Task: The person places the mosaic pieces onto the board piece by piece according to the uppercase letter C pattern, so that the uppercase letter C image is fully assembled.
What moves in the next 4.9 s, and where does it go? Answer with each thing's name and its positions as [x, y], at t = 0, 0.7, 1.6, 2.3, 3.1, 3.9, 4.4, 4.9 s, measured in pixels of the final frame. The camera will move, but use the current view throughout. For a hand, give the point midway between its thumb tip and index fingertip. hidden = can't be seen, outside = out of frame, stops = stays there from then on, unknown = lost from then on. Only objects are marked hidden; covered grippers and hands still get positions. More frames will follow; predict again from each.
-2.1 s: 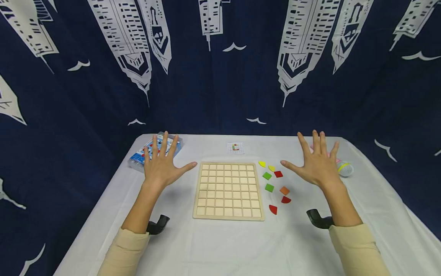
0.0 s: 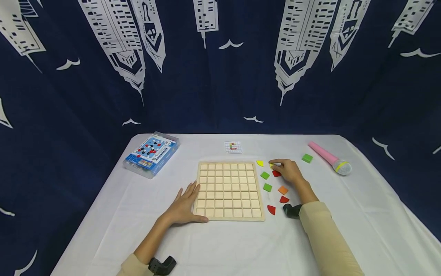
yellow quarter-circle tile: [271, 166] [279, 167] [280, 166] [242, 161] [234, 172] stops
right hand: [276, 165] [288, 166] [284, 166] [247, 162] [238, 172] [264, 162] [281, 170] [281, 172]

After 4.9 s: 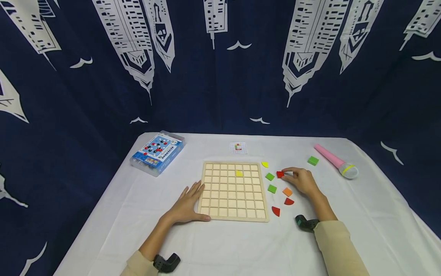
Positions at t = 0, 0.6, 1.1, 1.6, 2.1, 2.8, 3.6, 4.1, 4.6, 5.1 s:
red square tile: [280, 174] [245, 165] [232, 171] stops
yellow quarter-circle tile: [265, 164] [265, 164] [265, 164] [265, 164] [265, 164] [265, 164] [270, 165] [268, 164] [238, 161] [223, 172]
right hand: [286, 174] [251, 166] [238, 171] [238, 172] [260, 163] [271, 165] [275, 166] [275, 165] [245, 161] [230, 171]

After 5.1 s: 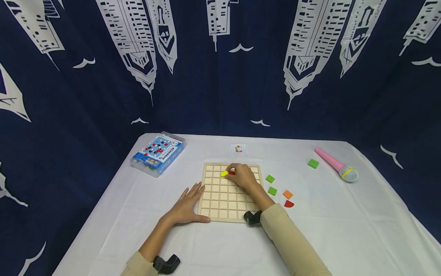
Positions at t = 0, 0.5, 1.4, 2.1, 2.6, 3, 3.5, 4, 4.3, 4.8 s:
green square tile: [270, 179] [270, 179] [271, 178] [266, 174] [226, 176] [224, 180] stops
right hand: [230, 173] [232, 173] [275, 177] [270, 174] [232, 177] [228, 181] [230, 181] [258, 178] [273, 185] [279, 192]

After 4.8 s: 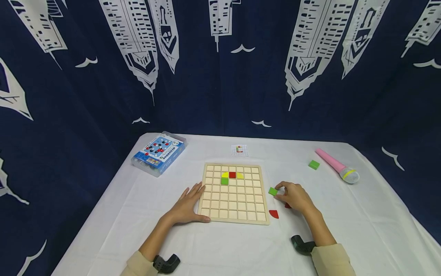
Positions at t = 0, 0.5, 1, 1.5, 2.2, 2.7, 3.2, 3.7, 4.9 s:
green square tile: [273, 191] [247, 185] [224, 188] stops
red quarter-circle tile: [274, 213] [274, 213] [274, 213] [274, 213] [274, 213] [275, 213] [272, 205] [242, 199] [225, 196]
right hand: [280, 193] [254, 186] [231, 188] [231, 188] [275, 192] [280, 214] [277, 207] [248, 201] [233, 195]

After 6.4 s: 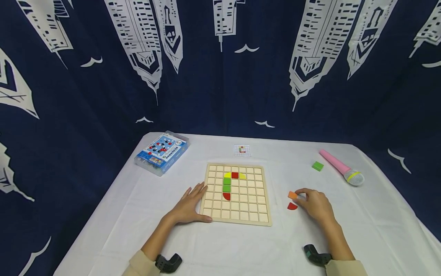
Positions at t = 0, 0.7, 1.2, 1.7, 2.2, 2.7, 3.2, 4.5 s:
orange square tile: [292, 195] [247, 192] [235, 197] stops
red quarter-circle tile: [292, 206] [292, 206] [292, 206] [292, 206] [292, 206] [293, 206] [282, 198] [244, 197]
right hand: [300, 196] [254, 193] [242, 197] [242, 198] [278, 200] [298, 207] [285, 199] [248, 198]

